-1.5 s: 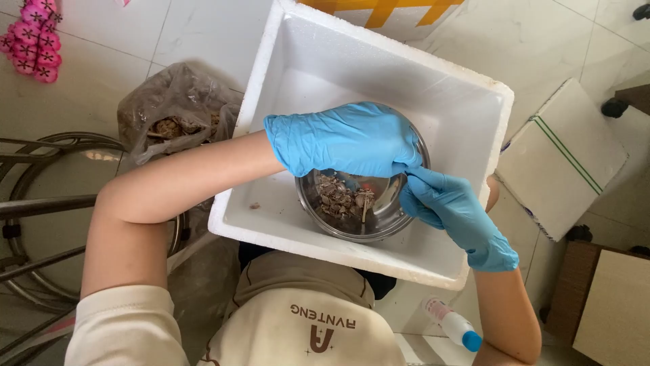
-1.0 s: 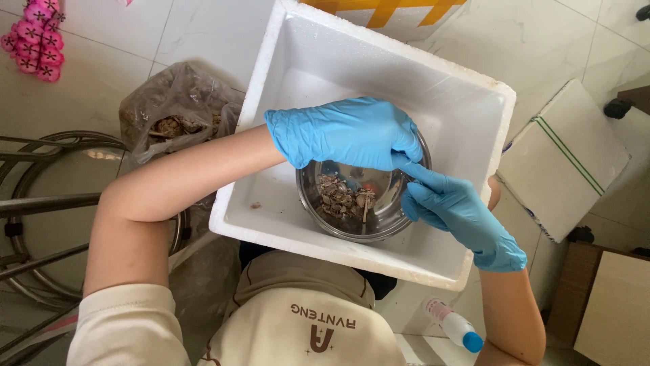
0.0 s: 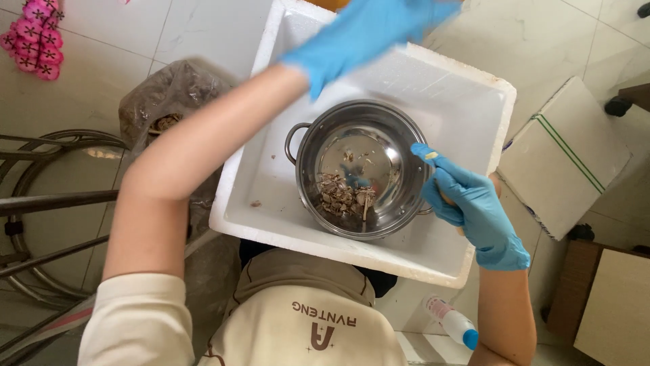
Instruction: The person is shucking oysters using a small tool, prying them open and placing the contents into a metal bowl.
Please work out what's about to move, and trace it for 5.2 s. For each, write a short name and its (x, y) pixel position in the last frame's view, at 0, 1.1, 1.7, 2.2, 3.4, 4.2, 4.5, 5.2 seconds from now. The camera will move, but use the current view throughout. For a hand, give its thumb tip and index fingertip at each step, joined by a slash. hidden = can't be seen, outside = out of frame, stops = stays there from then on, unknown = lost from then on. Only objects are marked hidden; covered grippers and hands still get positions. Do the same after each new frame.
stainless steel mixing bowl: hidden (485, 38) (373, 173) (363, 167) (363, 173) stops
small knife: (446, 197) (529, 234) (442, 193) (389, 168) (382, 187) (376, 187) (387, 187) (437, 194)
left hand: (456, 2)/(433, 8) (352, 61)/(336, 67) (313, 143)/(300, 148) (312, 150)/(301, 116) (368, 155)/(362, 148) (373, 182)/(369, 174) (376, 188)/(369, 181) (409, 177)/(421, 171)
right hand: (438, 174)/(422, 145) (542, 216)/(537, 183) (474, 193)/(476, 164) (390, 178)/(389, 156) (380, 199)/(380, 187) (381, 193)/(379, 191) (383, 190)/(382, 185) (418, 169)/(433, 155)

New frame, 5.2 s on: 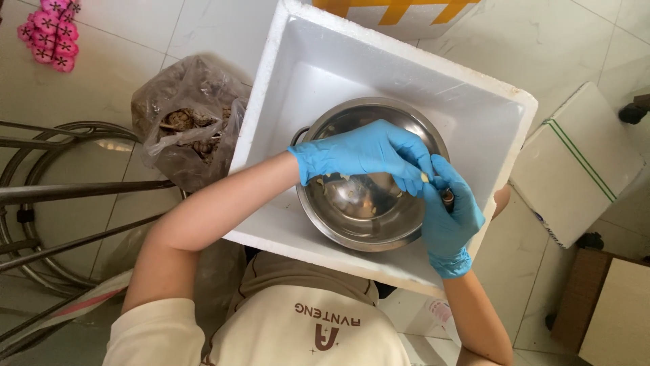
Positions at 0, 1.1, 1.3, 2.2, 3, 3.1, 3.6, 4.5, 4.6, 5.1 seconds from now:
small knife: (447, 197) (474, 168) (469, 178) (419, 199) stops
pale garlic clove: (425, 178) (439, 153) (433, 159) (411, 179) stops
left hand: (419, 180)/(432, 174) (441, 164)/(441, 157) (430, 157)/(428, 163) (411, 164)/(402, 176) (411, 177)/(416, 182) (412, 177)/(420, 180) (410, 178)/(423, 173) (410, 169)/(415, 169) stops
right hand: (428, 171)/(444, 158) (456, 146)/(449, 157) (452, 156)/(442, 171) (417, 204)/(461, 159) (410, 196)/(445, 166) (410, 196)/(444, 168) (410, 196)/(443, 169) (411, 195)/(446, 166) (410, 195)/(443, 165) (409, 190)/(439, 162)

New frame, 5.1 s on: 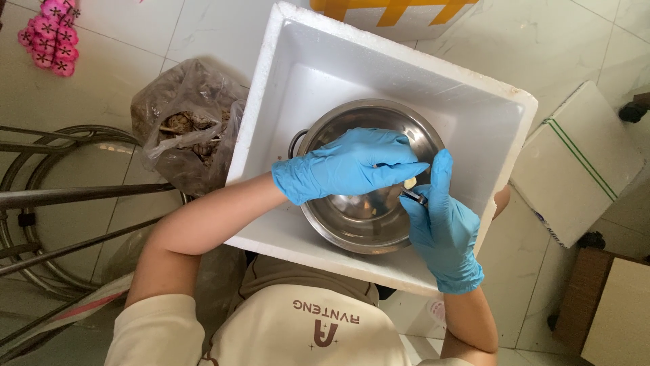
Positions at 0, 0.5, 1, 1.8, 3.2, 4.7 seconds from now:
left hand: (410, 172)/(413, 174) (409, 177)/(407, 180) (407, 177)/(406, 180) (401, 193)/(406, 194) (408, 183)/(411, 179) (403, 171)/(415, 172)
right hand: (408, 191)/(438, 163) (408, 192)/(437, 161) (411, 193)/(441, 160) (415, 187)/(420, 175) (425, 183)/(429, 151) (412, 187)/(429, 160)

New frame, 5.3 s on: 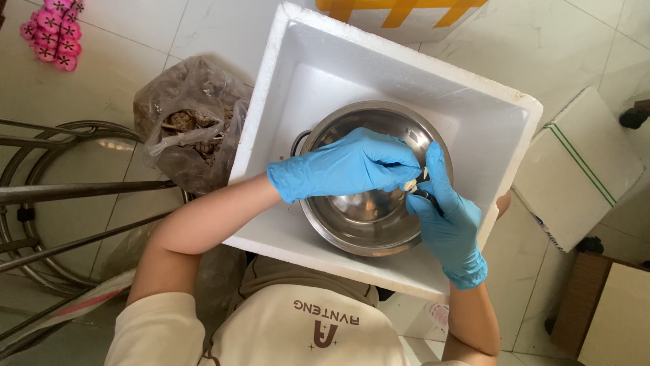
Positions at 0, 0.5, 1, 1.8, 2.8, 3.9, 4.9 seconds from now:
small knife: (427, 195) (420, 192) hidden hidden (426, 194) (439, 180) hidden
left hand: (406, 178)/(408, 184) (409, 177)/(397, 194) (406, 185)/(400, 194) (412, 190)/(423, 185) (407, 173)/(406, 181) (408, 151)/(400, 157) (404, 164)/(397, 170)
right hand: (414, 191)/(435, 159) (413, 190)/(429, 163) (402, 189)/(413, 168) (421, 173)/(427, 156) (416, 189)/(432, 160) (428, 176)/(435, 143) (464, 177)/(455, 187)

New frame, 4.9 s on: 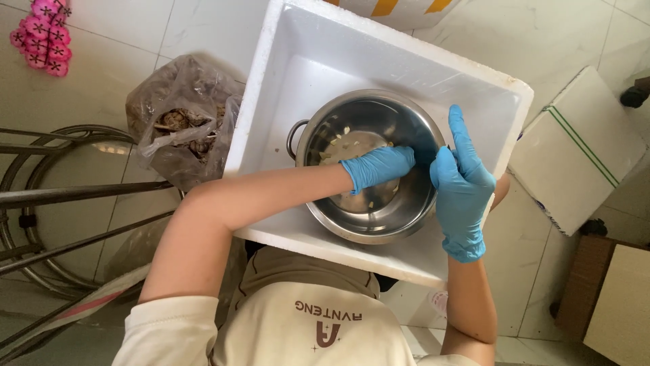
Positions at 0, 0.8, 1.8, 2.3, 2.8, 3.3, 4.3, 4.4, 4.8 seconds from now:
small knife: hidden (442, 177) (447, 184) (451, 181) (434, 191) (447, 180) (405, 182) stops
pale garlic clove: hidden (402, 158) (415, 161) (401, 155) (406, 167) (410, 177) (401, 166) stops
left hand: (396, 152)/(390, 158) (401, 157)/(412, 138) (412, 170)/(421, 147) (401, 148)/(403, 140) (406, 165)/(409, 147) (412, 164)/(424, 169) (400, 155)/(396, 178) stops
right hand: (452, 161)/(443, 172) (421, 166)/(447, 127) (432, 164)/(466, 137) (431, 174)/(455, 124) (407, 164)/(416, 152) (412, 170)/(413, 159) (397, 185)/(415, 152) (400, 187)/(415, 156) (396, 182)/(412, 150)

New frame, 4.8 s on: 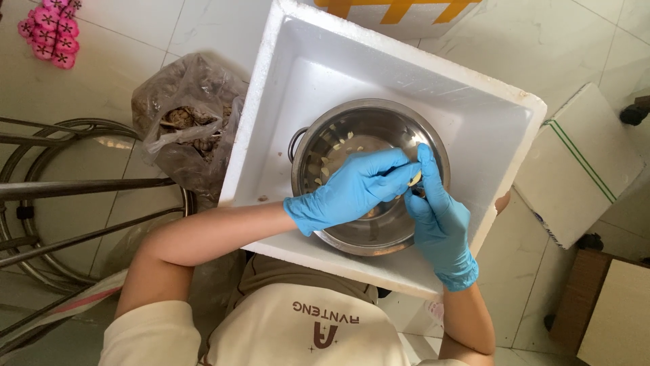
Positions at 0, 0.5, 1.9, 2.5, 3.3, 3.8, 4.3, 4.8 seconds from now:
small knife: (418, 190) (424, 189) (419, 192) (417, 191) (431, 183) (445, 189) (445, 200) (413, 198)
pale garlic clove: (415, 178) (415, 184) (415, 178) (412, 180) (419, 182) (416, 193) (412, 179) (410, 178)
left hand: (414, 168)/(408, 187) (413, 173)/(406, 192) (412, 167)/(407, 188) (411, 167)/(406, 187) (414, 177)/(409, 194) (420, 177)/(413, 195) (410, 166)/(396, 187) (406, 165)/(394, 185)
right hand: (408, 192)/(425, 161) (413, 196)/(432, 165) (411, 197)/(428, 167) (410, 198)/(429, 166) (422, 185)/(440, 155) (416, 185)/(420, 158) (417, 185)/(429, 166) (408, 197)/(427, 168)

